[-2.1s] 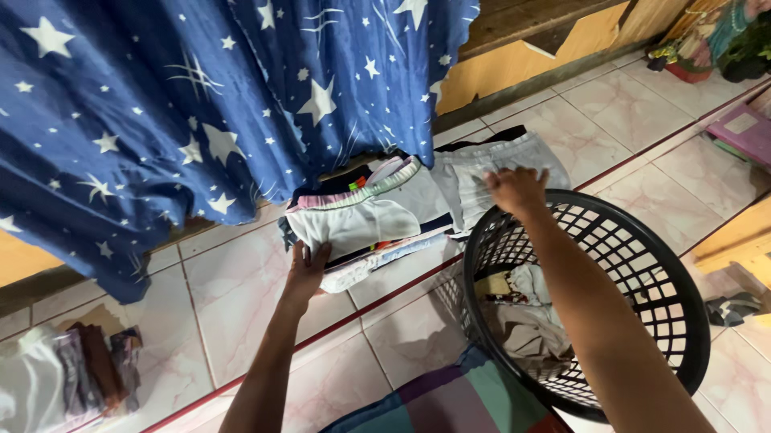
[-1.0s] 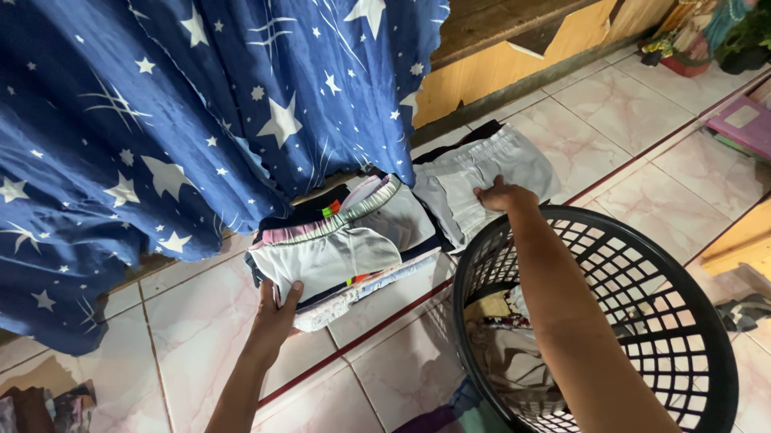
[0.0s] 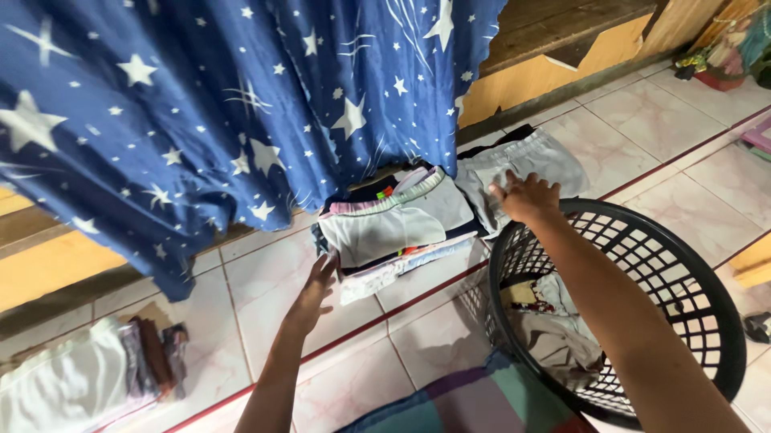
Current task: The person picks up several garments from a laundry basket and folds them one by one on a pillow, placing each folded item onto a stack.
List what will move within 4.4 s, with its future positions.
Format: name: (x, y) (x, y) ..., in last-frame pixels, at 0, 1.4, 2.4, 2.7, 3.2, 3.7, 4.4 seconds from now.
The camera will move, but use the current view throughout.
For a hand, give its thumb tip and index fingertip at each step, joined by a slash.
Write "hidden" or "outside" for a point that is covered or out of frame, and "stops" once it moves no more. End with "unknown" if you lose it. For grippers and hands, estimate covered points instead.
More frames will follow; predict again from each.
left hand: (328, 266)/(326, 258) (330, 424)/(316, 381) outside outside outside outside/(205, 411) outside
right hand: (492, 184)/(510, 169) (381, 404)/(383, 380) outside outside outside/(408, 388) (405, 419)/(387, 361) outside

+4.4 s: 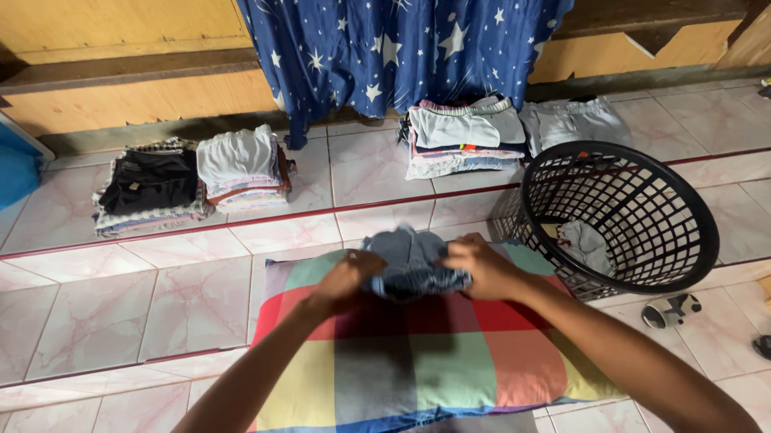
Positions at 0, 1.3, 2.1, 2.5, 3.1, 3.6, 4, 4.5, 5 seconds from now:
blue denim shorts: (412, 265) (413, 290) (416, 303) (410, 307) (412, 300) (415, 315) (420, 307) (417, 269) (412, 265)
left hand: (367, 281)/(383, 266) (375, 238)/(378, 239) (411, 260)/(403, 235) (364, 312)/(380, 289) (346, 362)/(391, 308) (362, 366)/(382, 328) (371, 353)/(380, 313) (357, 260)/(368, 264) (358, 246)/(363, 258)
right hand: (463, 284)/(440, 267) (398, 369)/(367, 336) (420, 256)/(413, 239) (447, 290)/(423, 274) (470, 301)/(428, 293) (477, 338)/(443, 314) (465, 326)/(451, 298) (477, 260)/(465, 257) (499, 236)/(453, 251)

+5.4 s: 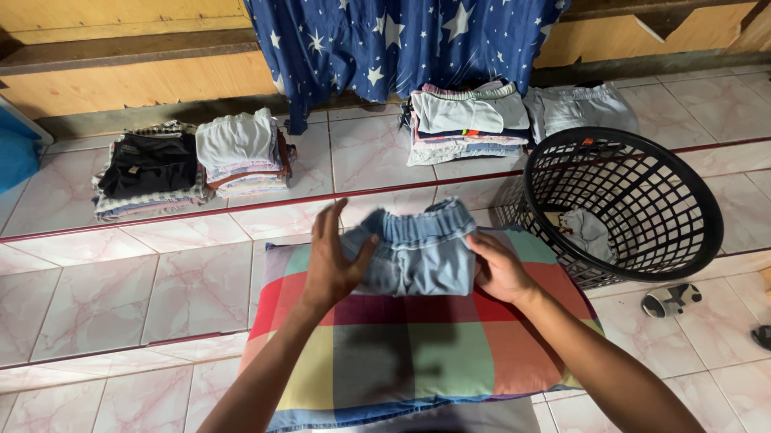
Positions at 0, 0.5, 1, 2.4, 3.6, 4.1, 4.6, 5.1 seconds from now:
blue denim shorts: (413, 250) (404, 274) (411, 263) (423, 180) (425, 292) (425, 301) (424, 298) (422, 283)
left hand: (373, 235)/(350, 206) (393, 254)/(399, 240) (377, 198)/(381, 153) (368, 156)/(372, 113) (366, 342)/(386, 294) (370, 343)/(401, 317) (370, 335)/(397, 297) (360, 291)/(367, 278)
right hand: (474, 239)/(455, 242) (454, 265)/(429, 228) (436, 216)/(434, 198) (477, 157)/(487, 119) (487, 331)/(450, 310) (502, 337)/(450, 321) (477, 326)/(448, 291) (475, 276)/(468, 268)

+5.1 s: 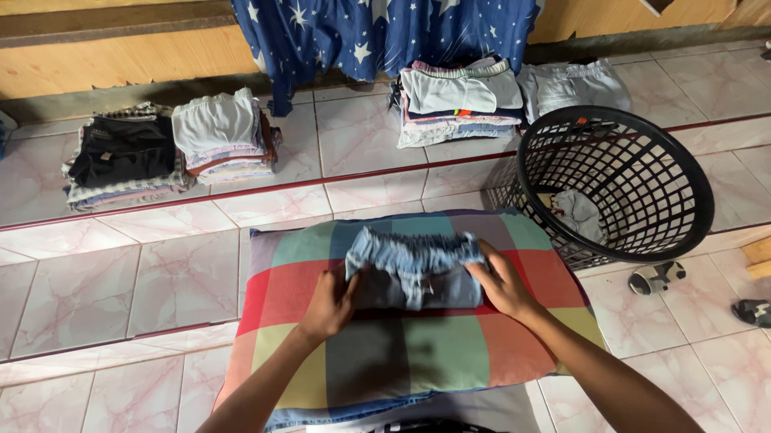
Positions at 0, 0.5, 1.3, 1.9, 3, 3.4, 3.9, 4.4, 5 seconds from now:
blue denim shorts: (416, 272) (412, 261) (413, 261) (413, 263) (405, 237) (367, 172) (345, 141) (338, 140) (329, 128)
left hand: (353, 281)/(360, 268) (366, 253)/(353, 236) (417, 273)/(411, 244) (415, 274)/(405, 238) (369, 253)/(374, 246) (338, 196)/(332, 175) (323, 163)/(311, 144) (312, 157)/(287, 136) (395, 111)/(391, 80)
right hand: (470, 263)/(462, 255) (463, 244)/(472, 234) (425, 270)/(430, 240) (433, 268)/(430, 233) (446, 248)/(442, 233) (407, 178)/(402, 163) (377, 142)/(379, 132) (379, 147)/(380, 133) (427, 108)/(428, 95)

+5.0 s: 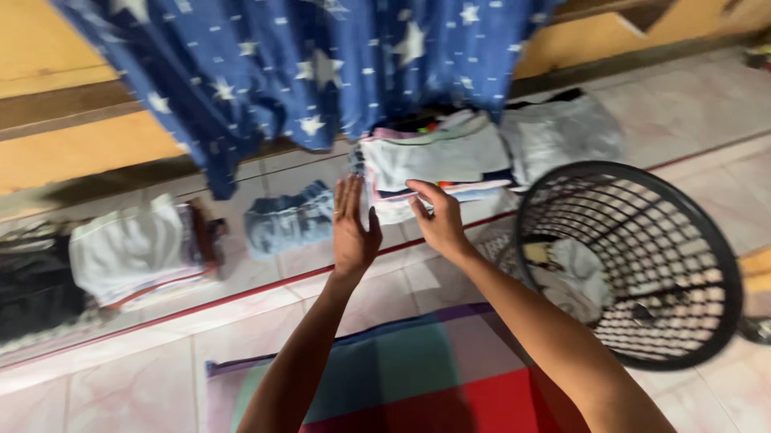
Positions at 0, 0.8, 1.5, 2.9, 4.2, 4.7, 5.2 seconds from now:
beige shorts: (564, 295) (564, 295) (568, 296) (706, 371) (617, 360) outside (547, 372)
left hand: (369, 209)/(359, 176) (551, 251)/(541, 238) (537, 260)/(535, 251) (640, 261)/(639, 236) (478, 194)/(518, 194) (435, 262)/(416, 240) (447, 250)/(442, 201)
right hand: (409, 198)/(408, 181) (560, 269)/(553, 267) (516, 307)/(510, 296) (674, 265)/(709, 269) (665, 249)/(685, 229) (648, 272)/(648, 252) (600, 272)/(618, 243)

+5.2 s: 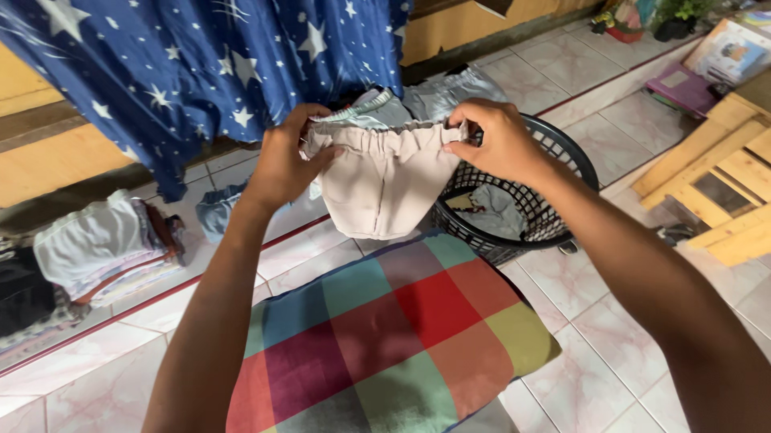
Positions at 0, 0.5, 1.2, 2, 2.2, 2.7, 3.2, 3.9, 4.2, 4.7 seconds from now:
beige shorts: (385, 178) (425, 286) (426, 293) (416, 289) (415, 282) (417, 280) (421, 293) (418, 284) (419, 281) (403, 241)
left hand: (338, 152)/(325, 116) (364, 348)/(384, 333) (360, 338)/(409, 288) (359, 283)/(365, 297) (363, 278)/(365, 278) (405, 263)/(401, 227) (420, 290)/(419, 260) (377, 290)/(358, 310) (383, 292)/(379, 292) (359, 262)/(366, 231)
right hand: (446, 149)/(450, 125) (491, 338)/(472, 316) (473, 336)/(442, 290) (463, 274)/(462, 279) (460, 262)/(464, 263) (434, 256)/(440, 224) (427, 290)/(430, 261) (466, 262)/(466, 276) (454, 279)/(450, 270) (445, 261)/(435, 233)

